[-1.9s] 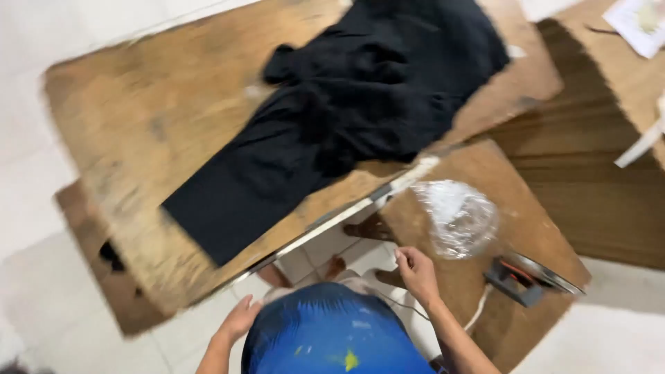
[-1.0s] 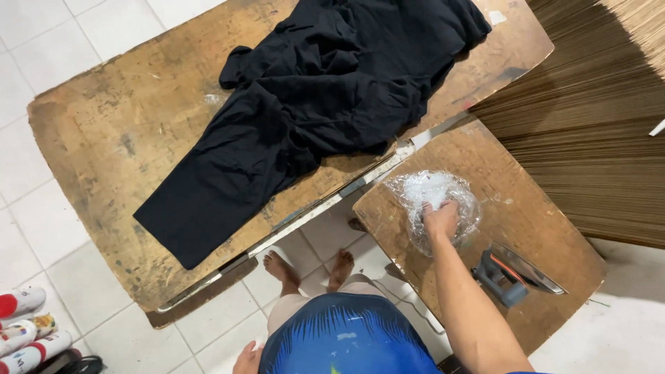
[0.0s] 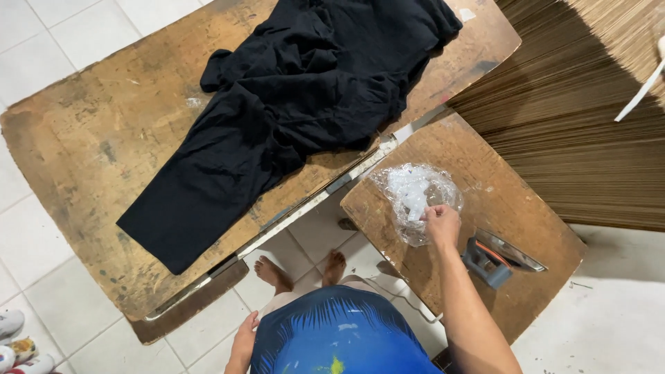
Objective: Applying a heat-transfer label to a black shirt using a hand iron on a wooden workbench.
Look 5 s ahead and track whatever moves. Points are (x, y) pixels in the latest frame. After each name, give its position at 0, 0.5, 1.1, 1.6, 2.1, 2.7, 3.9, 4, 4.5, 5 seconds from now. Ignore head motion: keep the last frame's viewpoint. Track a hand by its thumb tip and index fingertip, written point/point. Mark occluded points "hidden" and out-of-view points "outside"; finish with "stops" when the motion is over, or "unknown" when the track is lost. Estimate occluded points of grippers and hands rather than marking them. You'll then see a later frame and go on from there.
small white-lettered transfer label: (418, 211) (366, 217) (192, 279) (168, 239) (157, 225) stops
left hand: (266, 324)/(256, 311) (216, 291)/(224, 279) (177, 281)/(186, 283) (142, 254)/(134, 240) (153, 253)/(130, 234) (159, 254)/(134, 234) (173, 238)/(142, 221) stops
right hand: (429, 208)/(424, 216) (377, 224)/(382, 232) (196, 271)/(198, 272) (173, 237)/(178, 236) (159, 223)/(175, 223) (168, 229)/(153, 215) stops

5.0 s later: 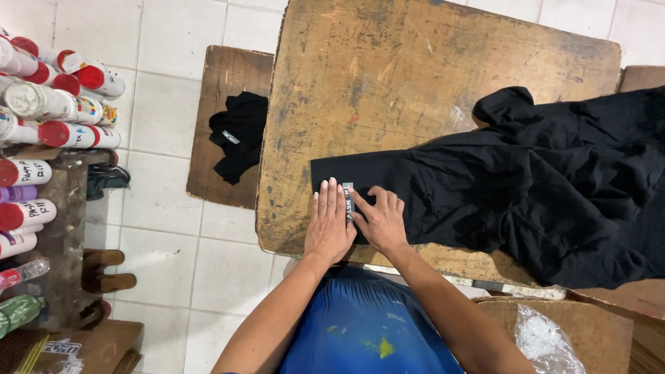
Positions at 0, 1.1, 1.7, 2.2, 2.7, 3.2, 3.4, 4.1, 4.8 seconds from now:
left hand: (351, 224)/(341, 187) (346, 233)/(351, 208) (342, 232)/(352, 208) (342, 233)/(352, 208) (311, 233)/(308, 205) stops
right hand: (353, 214)/(352, 191) (354, 215)/(352, 193) (401, 229)/(399, 216) (356, 214)/(356, 192) stops

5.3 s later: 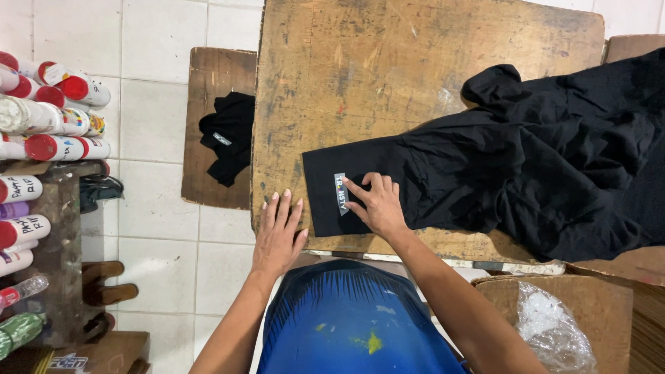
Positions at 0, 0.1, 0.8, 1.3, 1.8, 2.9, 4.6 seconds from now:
left hand: (307, 230)/(302, 201) (307, 230)/(302, 201) (307, 230)/(302, 200) (307, 230)/(302, 200) (307, 229)/(303, 200) (328, 222)/(338, 198) (326, 227)/(339, 205)

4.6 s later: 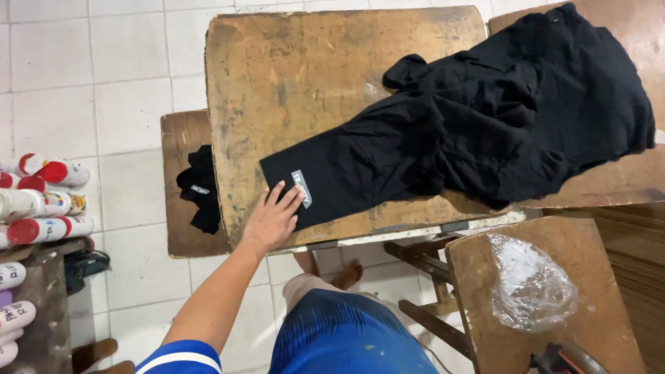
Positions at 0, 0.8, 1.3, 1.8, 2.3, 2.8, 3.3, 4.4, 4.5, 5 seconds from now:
gray and orange hand iron: (566, 362) (479, 297) (434, 264) (328, 210) (329, 209) (328, 209) (319, 201) (311, 187) stops
left hand: (295, 219)/(302, 196) (296, 219)/(303, 196) (294, 218)/(300, 193) (289, 216)/(296, 192) (287, 210)/(295, 189) (282, 200)/(293, 177) (279, 196)/(289, 173) (267, 193)/(268, 170) (270, 197)/(267, 171) (281, 209)/(276, 177)

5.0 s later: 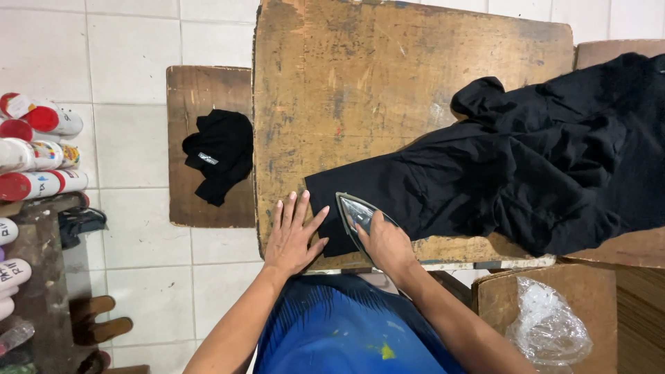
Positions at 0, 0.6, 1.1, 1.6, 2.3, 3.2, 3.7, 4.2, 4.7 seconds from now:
gray and orange hand iron: (365, 221) (371, 234) (374, 238) (377, 247) (365, 227) (363, 233) (443, 344) outside outside
left hand: (327, 239)/(327, 206) (327, 240)/(327, 208) (327, 241)/(327, 207) (327, 240)/(327, 207) (327, 243)/(326, 208) (324, 247)/(320, 206) (234, 248)/(208, 227) (340, 301)/(329, 284) (323, 310)/(310, 292)
right hand: (355, 227)/(376, 231) (363, 243)/(382, 247) (365, 249)/(383, 250) (366, 261)/(385, 259) (361, 232)/(380, 235) (357, 239)/(377, 240) (463, 332)/(459, 352) outside outside

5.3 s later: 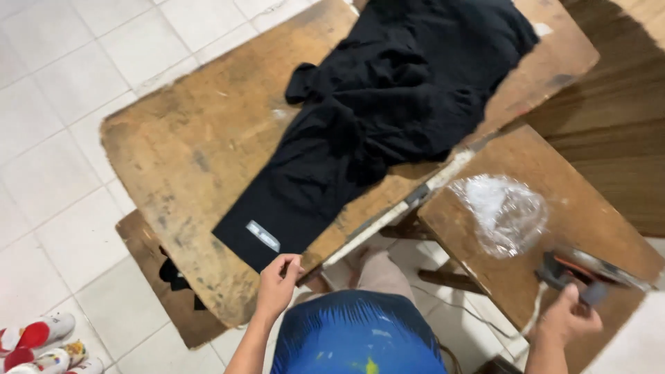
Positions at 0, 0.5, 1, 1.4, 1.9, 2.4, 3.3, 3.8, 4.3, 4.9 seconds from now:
small white-lettered transfer label: (263, 236) (263, 236) (263, 236) (240, 252) (126, 340) outside (216, 315) (233, 307) (250, 286) (279, 234)
black shirt: (335, 154) (343, 155) (343, 153) (342, 150) (279, 155) (203, 206) (294, 163) (306, 166) (322, 179) (313, 189)
left hand: (294, 263)/(300, 265) (246, 256)/(240, 259) (245, 254)/(222, 244) (218, 278)/(211, 262) outside outside (216, 304)/(232, 291) (223, 324)/(222, 319) (240, 305)/(224, 292) (271, 268)/(251, 257)
right hand: (577, 293)/(583, 311) (363, 155)/(372, 142) (361, 131)/(367, 132) (393, 116)/(383, 85) unknown

